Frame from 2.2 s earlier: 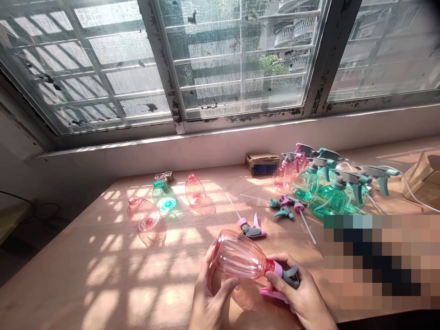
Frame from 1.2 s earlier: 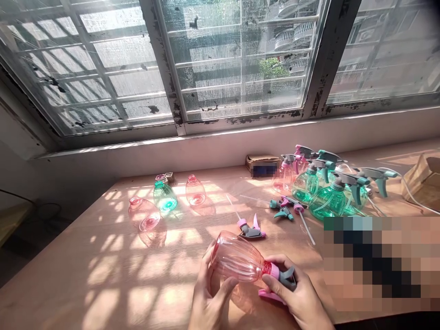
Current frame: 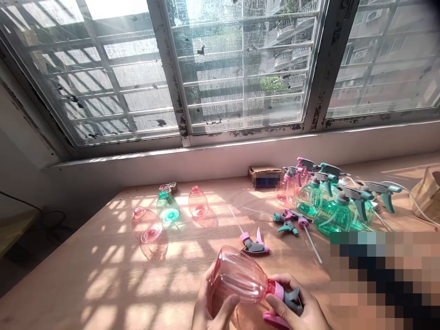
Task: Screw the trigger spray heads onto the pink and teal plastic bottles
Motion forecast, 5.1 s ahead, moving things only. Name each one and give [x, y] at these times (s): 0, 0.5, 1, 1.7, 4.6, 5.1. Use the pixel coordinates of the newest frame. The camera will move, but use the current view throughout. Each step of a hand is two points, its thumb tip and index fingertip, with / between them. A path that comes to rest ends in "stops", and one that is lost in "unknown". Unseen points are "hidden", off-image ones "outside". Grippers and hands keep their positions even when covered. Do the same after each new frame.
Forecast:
pink plastic bottle: [241, 275] [241, 277] [240, 279] [244, 277] [313, 226] [311, 227]
pink and gray spray head: hidden hidden [285, 305] [294, 307] [324, 206] [323, 205]

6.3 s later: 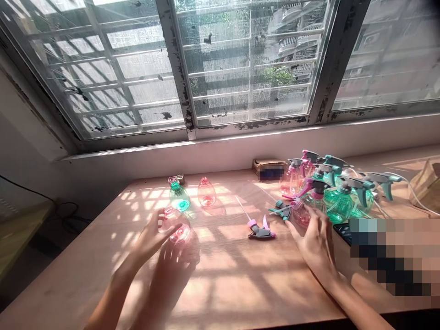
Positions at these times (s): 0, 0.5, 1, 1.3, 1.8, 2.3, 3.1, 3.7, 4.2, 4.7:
pink plastic bottle: [175, 225] [198, 233] [232, 213] [222, 202] [209, 202] [215, 205] [233, 216] [233, 215] [235, 215] [237, 211]
pink and gray spray head: [260, 232] [260, 232] [254, 225] [260, 208] [264, 215] stops
left hand: [180, 223]/[171, 213] [202, 234]/[195, 218] [230, 225]/[228, 209] [210, 202]/[216, 201] [197, 197]/[200, 196] [203, 200]/[205, 199] [232, 227]/[221, 200] [232, 223]/[225, 202] stops
right hand: [288, 220]/[304, 204] [309, 215]/[336, 204] [246, 227]/[245, 215] [250, 206]/[250, 200] [257, 205]/[254, 206] [257, 205]/[253, 205] [254, 212]/[252, 212] stops

